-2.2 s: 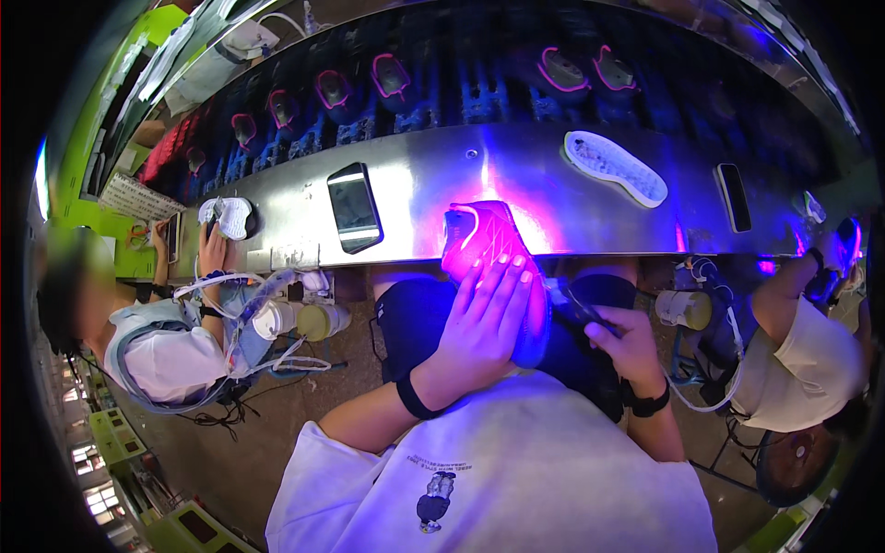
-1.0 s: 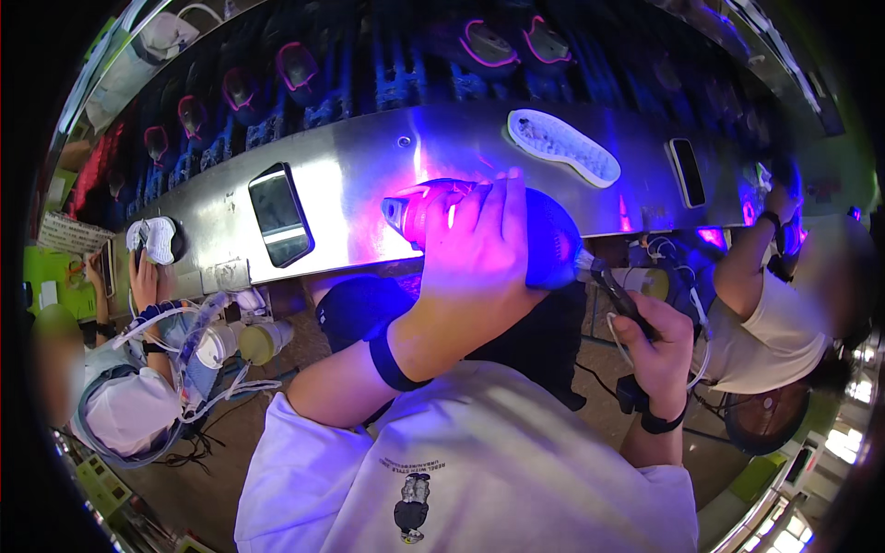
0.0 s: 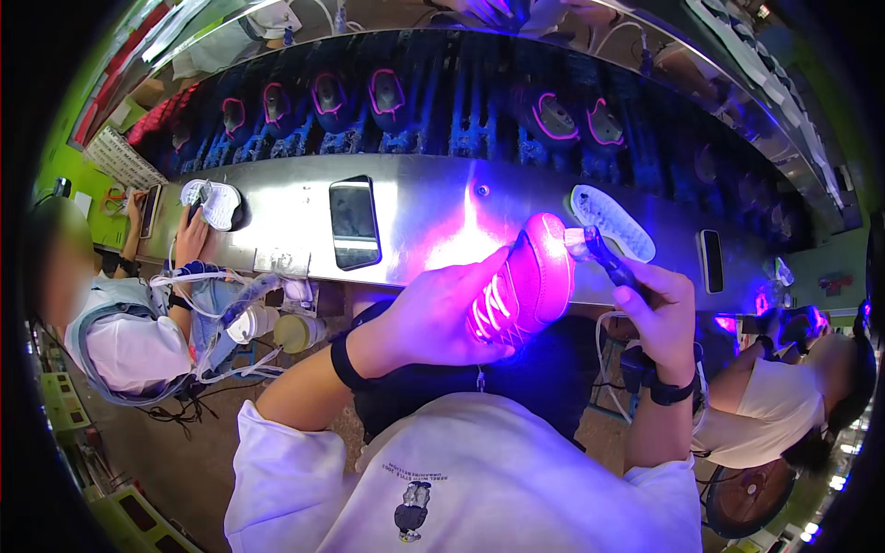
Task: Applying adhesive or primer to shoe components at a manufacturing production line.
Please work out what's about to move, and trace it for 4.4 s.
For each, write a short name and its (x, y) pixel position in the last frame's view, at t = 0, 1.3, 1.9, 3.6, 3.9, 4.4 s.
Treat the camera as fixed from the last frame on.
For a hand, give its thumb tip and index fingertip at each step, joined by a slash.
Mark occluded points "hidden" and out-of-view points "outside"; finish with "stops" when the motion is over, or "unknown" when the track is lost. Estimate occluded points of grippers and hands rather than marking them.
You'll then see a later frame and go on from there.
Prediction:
black-handled glue brush: (604, 256) (599, 298) (615, 358) (616, 289) (620, 326) (603, 281)
dark shoe upper with pink trim: (517, 288) (554, 311) (538, 311) (526, 297) (535, 308) (548, 292)
left hand: (506, 348)/(514, 249) (563, 324)/(554, 288) (546, 311)/(536, 274) (494, 290)/(551, 327) (496, 298)/(557, 334) (534, 331)/(547, 238)
right hand: (613, 292)/(611, 258) (607, 321)/(610, 299) (624, 378)/(620, 359) (628, 311)/(627, 281) (611, 345)/(615, 319) (607, 303)/(610, 277)

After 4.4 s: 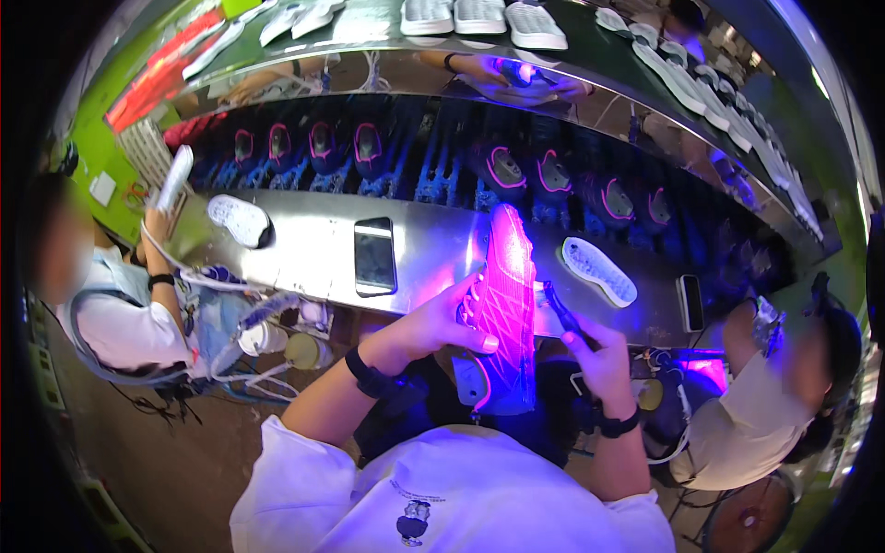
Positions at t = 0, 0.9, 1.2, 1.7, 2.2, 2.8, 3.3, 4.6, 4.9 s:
black-handled glue brush: (561, 311) (613, 318) (607, 325) (603, 316) (603, 320) (622, 311) (639, 338) (560, 356) (564, 372)
dark shoe upper with pink trim: (505, 315) (426, 156) (436, 158) (412, 153) stops
dark shoe upper with pink trim: (506, 169) (506, 169) (506, 169) (486, 141) (464, 157) stops
dark shoe upper with pink trim: (553, 173) (553, 173) (553, 173) (553, 173) (531, 166) (569, 295) (523, 308) (507, 355) (507, 354)
left hand: (496, 348)/(510, 275) (433, 143)/(419, 143) (440, 131)/(435, 124) (485, 150)/(477, 122) (519, 164)/(507, 145) (514, 307)/(554, 284) (536, 342)/(567, 311) (507, 400)/(516, 378) (509, 396)/(519, 374)
right hand: (565, 329)/(568, 308) (609, 351)/(611, 321) (604, 355)/(608, 331) (600, 343)/(604, 318) (601, 348)/(608, 323) (613, 340)/(622, 318) (631, 362)/(635, 345) (562, 372)/(562, 360) (563, 383)/(562, 370)

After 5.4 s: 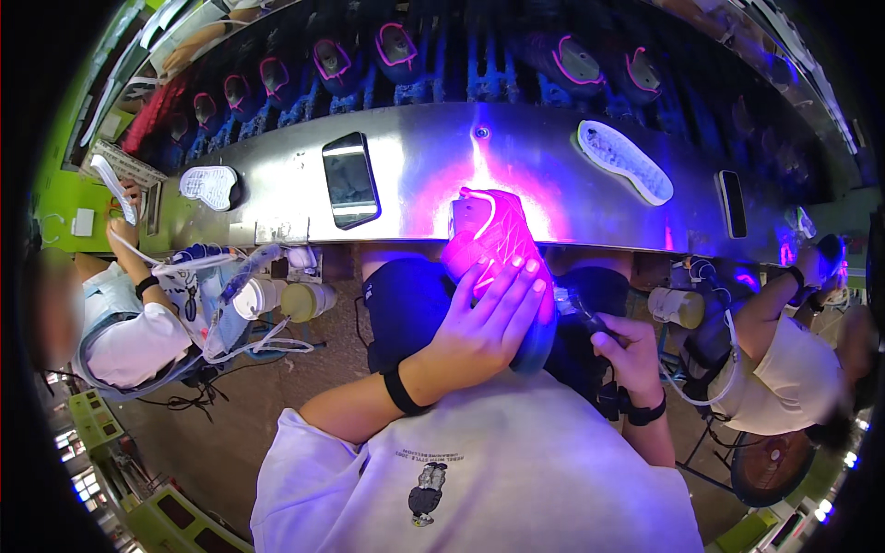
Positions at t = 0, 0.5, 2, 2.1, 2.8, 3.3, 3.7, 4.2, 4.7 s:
black-handled glue brush: (586, 317) (602, 325) (624, 200) (627, 212) (611, 251) (625, 305) (632, 317) (645, 317) (648, 273)
dark shoe upper with pink trim: (503, 270) (519, 262) (533, 223) (534, 229) (548, 276) (557, 264) (547, 275) (523, 276) (530, 269)
left hand: (515, 325)/(533, 284) (542, 312)/(555, 248) (512, 286)/(511, 176) (519, 299)/(518, 186) (559, 303)/(550, 240) (568, 265)/(551, 223) (556, 270)/(541, 223) (503, 243)/(515, 244) (487, 243)/(530, 260)
right hand: (592, 336)/(585, 316) (602, 349)/(594, 329) (638, 234)/(640, 205) (636, 242)/(636, 211) (620, 285)/(616, 261) (637, 322)/(632, 300) (646, 336)/(641, 311) (646, 347)/(651, 319) (664, 306)/(666, 268)

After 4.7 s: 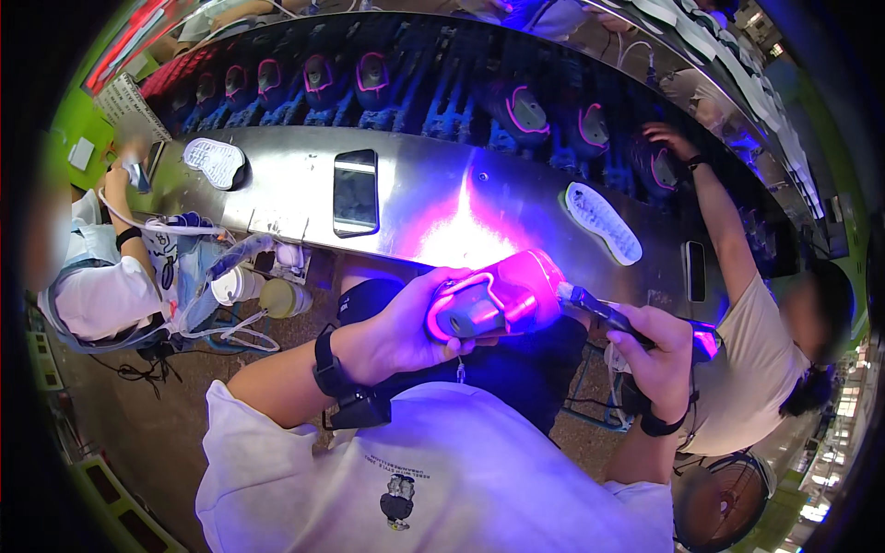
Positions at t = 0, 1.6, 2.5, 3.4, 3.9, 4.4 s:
black-handled glue brush: (599, 308) (602, 317) (621, 310) (621, 272) (617, 282) (609, 301)
dark shoe upper with pink trim: (498, 296) (514, 269) (536, 176) (416, 83) stops
dark shoe upper with pink trim: (527, 112) (527, 112) (527, 112) (492, 90) (470, 93) (470, 93)
dark shoe upper with pink trim: (593, 127) (593, 127) (593, 127) (593, 127) (593, 127) (570, 159)
left hand: (465, 268)/(498, 289) (497, 291)/(533, 303) (491, 165)/(542, 152) (514, 98)/(492, 74) (540, 93)/(528, 63) (534, 144)/(532, 114)
right hand: (610, 337)/(614, 306) (611, 349)/(618, 315) (604, 337)/(610, 310) (608, 295)/(613, 280) (607, 301)/(612, 284) (599, 317)/(609, 301)

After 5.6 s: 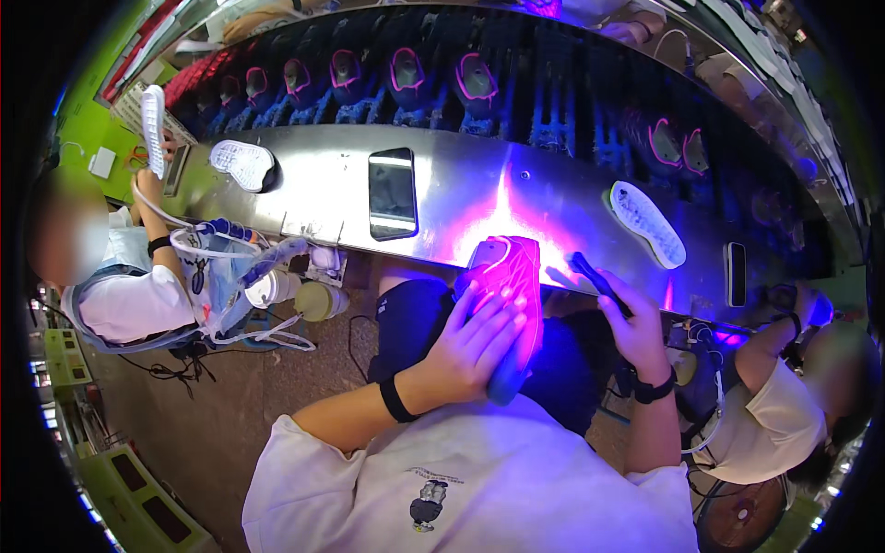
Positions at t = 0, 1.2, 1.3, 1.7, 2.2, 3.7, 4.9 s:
black-handled glue brush: (596, 281) (577, 359) (585, 370) (605, 368) (633, 374) (676, 264) (656, 299)
dark shoe upper with pink trim: (506, 307) (519, 311) (525, 313) (553, 313) (594, 301) (608, 269) (627, 304)
left hand: (517, 370)/(520, 316) (512, 369)/(536, 340) (517, 369)/(541, 340) (552, 364)/(574, 318) (609, 338)/(620, 278) (585, 337)/(604, 234) (628, 295)/(618, 291)
right hand: (602, 300)/(601, 272) (580, 380)/(576, 352) (584, 388)/(580, 360) (602, 389)/(600, 358) (625, 400)/(626, 369) (674, 294)/(677, 254) (656, 322)/(659, 294)

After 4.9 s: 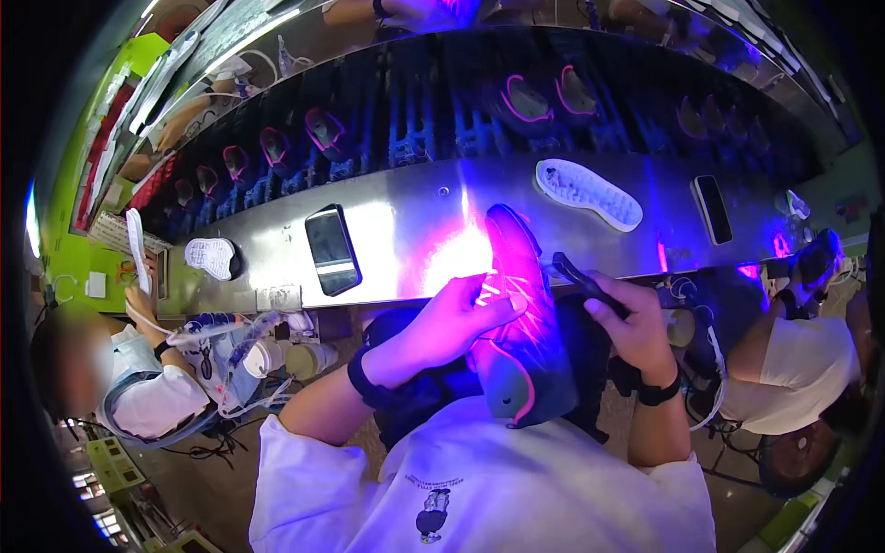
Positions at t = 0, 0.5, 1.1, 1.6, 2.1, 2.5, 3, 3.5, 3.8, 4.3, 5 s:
black-handled glue brush: (584, 283) (590, 355) (600, 335) (591, 301) (600, 271) (568, 271) (568, 280) (619, 266) (620, 267) (603, 252) (617, 266)
dark shoe upper with pink trim: (520, 315) (478, 310) (488, 326) (503, 307) (516, 309) (470, 268) (489, 275) (372, 132) (378, 118) (345, 125) (345, 125)
dark shoe upper with pink trim: (526, 100) (526, 100) (526, 100) (526, 100) (526, 100) (526, 100) (526, 100) (526, 100) (526, 100) (451, 84) (412, 116)
left hand: (520, 304)/(524, 293) (463, 286)/(468, 268) (429, 290)/(471, 305) (462, 311)/(519, 331) (486, 259)/(522, 268) (467, 298)/(469, 224) (482, 267)/(485, 225) (386, 96)/(374, 106) (387, 72)/(376, 73) (447, 94)/(435, 82) (494, 99)/(485, 86)
right hand: (588, 309)/(586, 277) (596, 376)/(583, 347) (610, 360)/(598, 324) (597, 321)/(587, 286) (596, 290)/(592, 261) (579, 297)/(574, 262) (578, 301)/(572, 268) (619, 295)/(621, 266) (619, 295)/(620, 266) (604, 277)/(607, 245) (612, 288)/(620, 267)

